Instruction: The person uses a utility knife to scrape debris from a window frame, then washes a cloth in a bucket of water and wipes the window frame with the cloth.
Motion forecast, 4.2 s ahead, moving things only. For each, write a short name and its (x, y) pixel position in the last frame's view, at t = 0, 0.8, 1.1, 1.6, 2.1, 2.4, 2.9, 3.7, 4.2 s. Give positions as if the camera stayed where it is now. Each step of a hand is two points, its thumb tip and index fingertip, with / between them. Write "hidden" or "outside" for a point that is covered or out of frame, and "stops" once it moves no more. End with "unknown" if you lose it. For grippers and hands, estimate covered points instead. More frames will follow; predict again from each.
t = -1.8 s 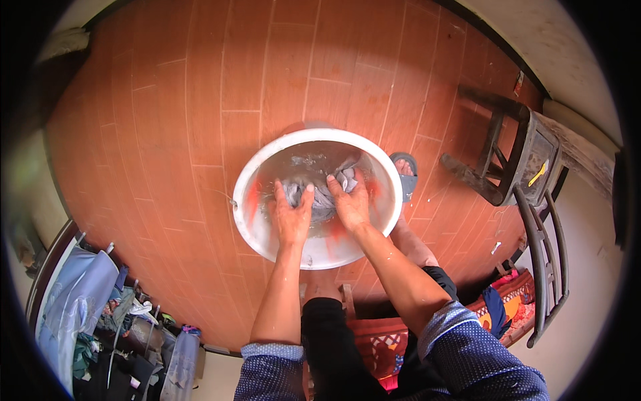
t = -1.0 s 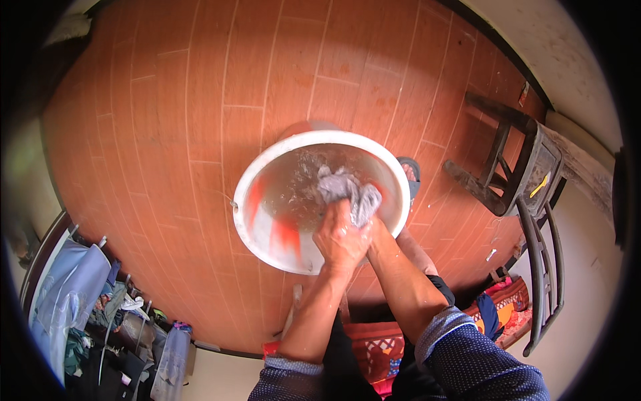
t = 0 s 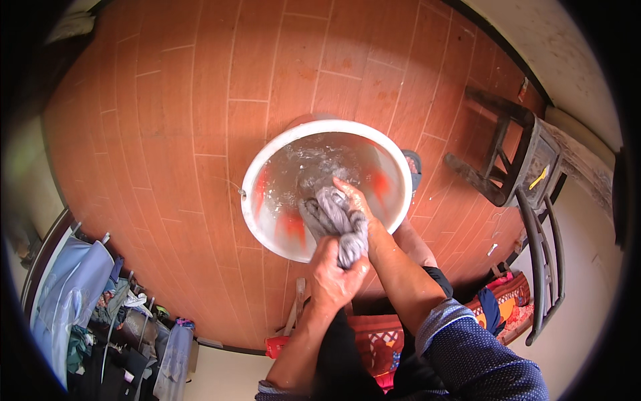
grey cloth: (338, 223) (331, 226) (334, 224) (346, 223) (320, 213) (325, 212) (344, 231) (305, 241) (321, 261)
left hand: (361, 252)/(350, 244) (300, 234)/(297, 220) (308, 249)/(332, 246) (355, 263)/(337, 241) (382, 263)/(402, 235) (373, 281)/(387, 264) (385, 292)/(399, 282) (259, 201)/(259, 194) (339, 238)/(332, 229)
right hand: (336, 177)/(318, 191) (347, 186)/(327, 189) (354, 167)/(327, 172) (344, 173)/(321, 179) (317, 215)/(319, 202) (324, 187)/(323, 184) (331, 191)/(320, 178) (322, 209)/(314, 196) (329, 279)/(315, 222)

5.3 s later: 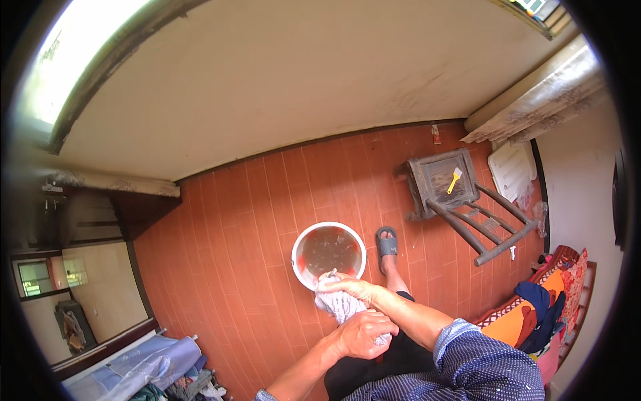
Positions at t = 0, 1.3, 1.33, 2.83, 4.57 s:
grey cloth: (344, 306) (298, 314) (297, 313) (303, 307) (329, 330)
left hand: (388, 337)/(394, 332) (280, 293)/(287, 290) (279, 292)/(286, 289) (274, 280)/(273, 274) (343, 382)/(346, 380)
right hand: (324, 282)/(318, 281) (300, 329)/(296, 319) (298, 333)/(294, 324) (304, 368)/(309, 354) (309, 278)/(302, 286)

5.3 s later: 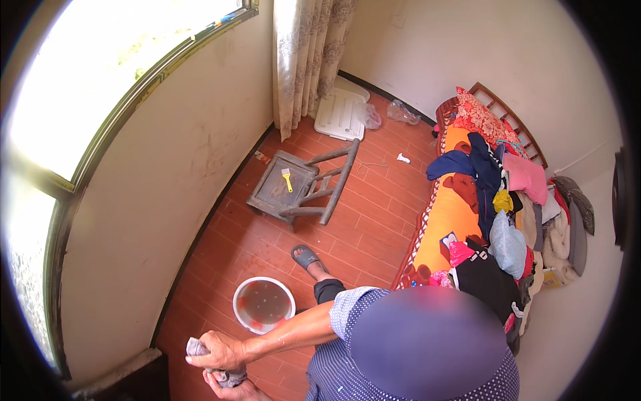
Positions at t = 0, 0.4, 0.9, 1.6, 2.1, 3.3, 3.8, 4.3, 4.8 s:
grey cloth: (222, 367) (222, 361) (229, 356) (236, 344) (223, 367) (255, 370) (249, 399) (270, 393) (249, 360)
left hand: (207, 377)/(204, 367) (198, 369)/(193, 359) (199, 345)/(198, 342) (209, 334)/(208, 331) (191, 359)/(189, 357) (238, 384)/(229, 367) outside (240, 395)/(221, 386) (243, 373)/(264, 354)
right hand: (191, 359)/(213, 360) (228, 400)/(223, 388) (261, 390)/(257, 382) (270, 368)/(269, 363) (260, 372)/(253, 366) (270, 364)/(263, 361) (272, 366)/(254, 364) (281, 386)/(254, 372) (250, 386)/(245, 379)

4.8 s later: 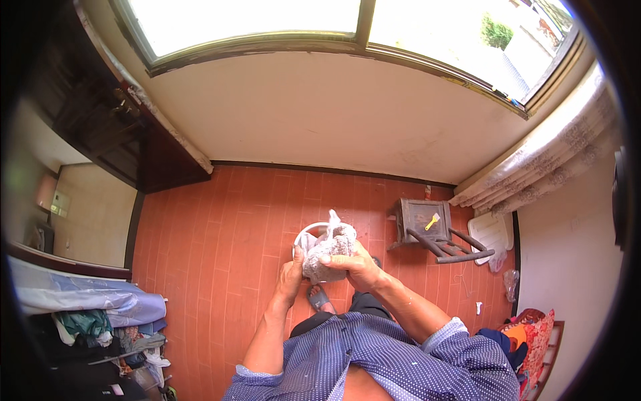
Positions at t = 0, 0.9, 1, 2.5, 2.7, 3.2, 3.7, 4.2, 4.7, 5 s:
grey cloth: (327, 251) (320, 249) (308, 246) (315, 227) (317, 232) (341, 284) (313, 232) (375, 243) (291, 291) (302, 271)
left hand: (296, 251)/(315, 265) (270, 256)/(274, 252) (263, 248)/(264, 246) (302, 209)/(310, 198) (321, 223)/(310, 213) (350, 264)/(353, 260) (328, 236)/(332, 219) (365, 204)/(354, 210) (328, 243)/(322, 245) (325, 262)/(321, 256)
right hand: (325, 258)/(318, 252) (361, 238)/(350, 224) (349, 232)/(348, 231) (298, 158)/(320, 134) (306, 154)/(317, 125) (289, 98)/(291, 94) (359, 210)/(352, 208) (354, 224)/(350, 218) (278, 291)/(275, 280) (309, 250)/(309, 247)

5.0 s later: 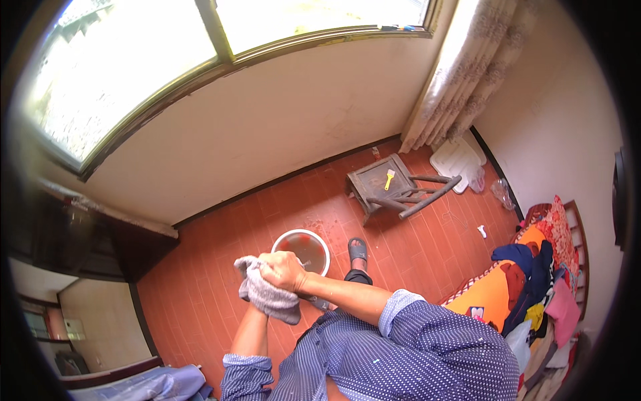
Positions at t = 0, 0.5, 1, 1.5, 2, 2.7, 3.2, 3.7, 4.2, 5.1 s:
grey cloth: (267, 291) (295, 254) (310, 217) (332, 159) (359, 113) (390, 61) (414, 73) (431, 65) (413, 57) (397, 63)
left hand: (292, 271)/(288, 267) (268, 248)/(284, 236) (284, 204)/(305, 197) (297, 140)/(315, 141) unknown
right hand: (262, 269)/(264, 267) (280, 236)/(283, 230) (406, 219)/(426, 217) (414, 227)/(416, 228) (413, 232)/(417, 235) (421, 243)/(420, 249) (418, 79)/(404, 82) (434, 61)/(418, 60) (416, 54)/(404, 56) (392, 51)/(389, 61)

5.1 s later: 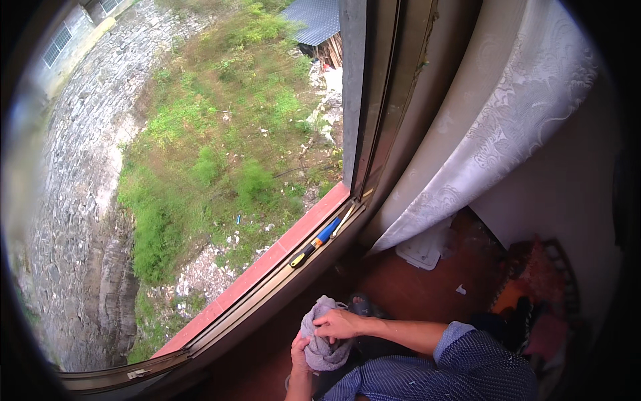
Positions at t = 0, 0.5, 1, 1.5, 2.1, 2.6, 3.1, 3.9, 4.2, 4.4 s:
grey cloth: (327, 336) (314, 359) (316, 359) (315, 356) (316, 357) (313, 355) (316, 355) (312, 355) (309, 354) (290, 348)
blue and yellow utility knife: (330, 230) (330, 230) (330, 230) (330, 230) (330, 230) (327, 243) (324, 228) (300, 249) (298, 254) (288, 261)
left hand: (308, 339)/(315, 321) (301, 364)/(305, 344) (305, 364)/(309, 347) (304, 361)/(309, 343) (306, 361)/(310, 345) (303, 360)/(306, 345) (306, 360)/(310, 344) (303, 360)/(306, 345) (299, 358)/(301, 344) (280, 350)/(280, 337)
right hand: (318, 328)/(318, 326) (336, 242)/(327, 227) (345, 235)/(336, 228) (344, 232)/(335, 228) (342, 233)/(339, 229) (339, 237)/(338, 235) (332, 240)/(338, 236) (318, 248)/(319, 245) (312, 245)/(313, 244) (302, 253)/(301, 250)

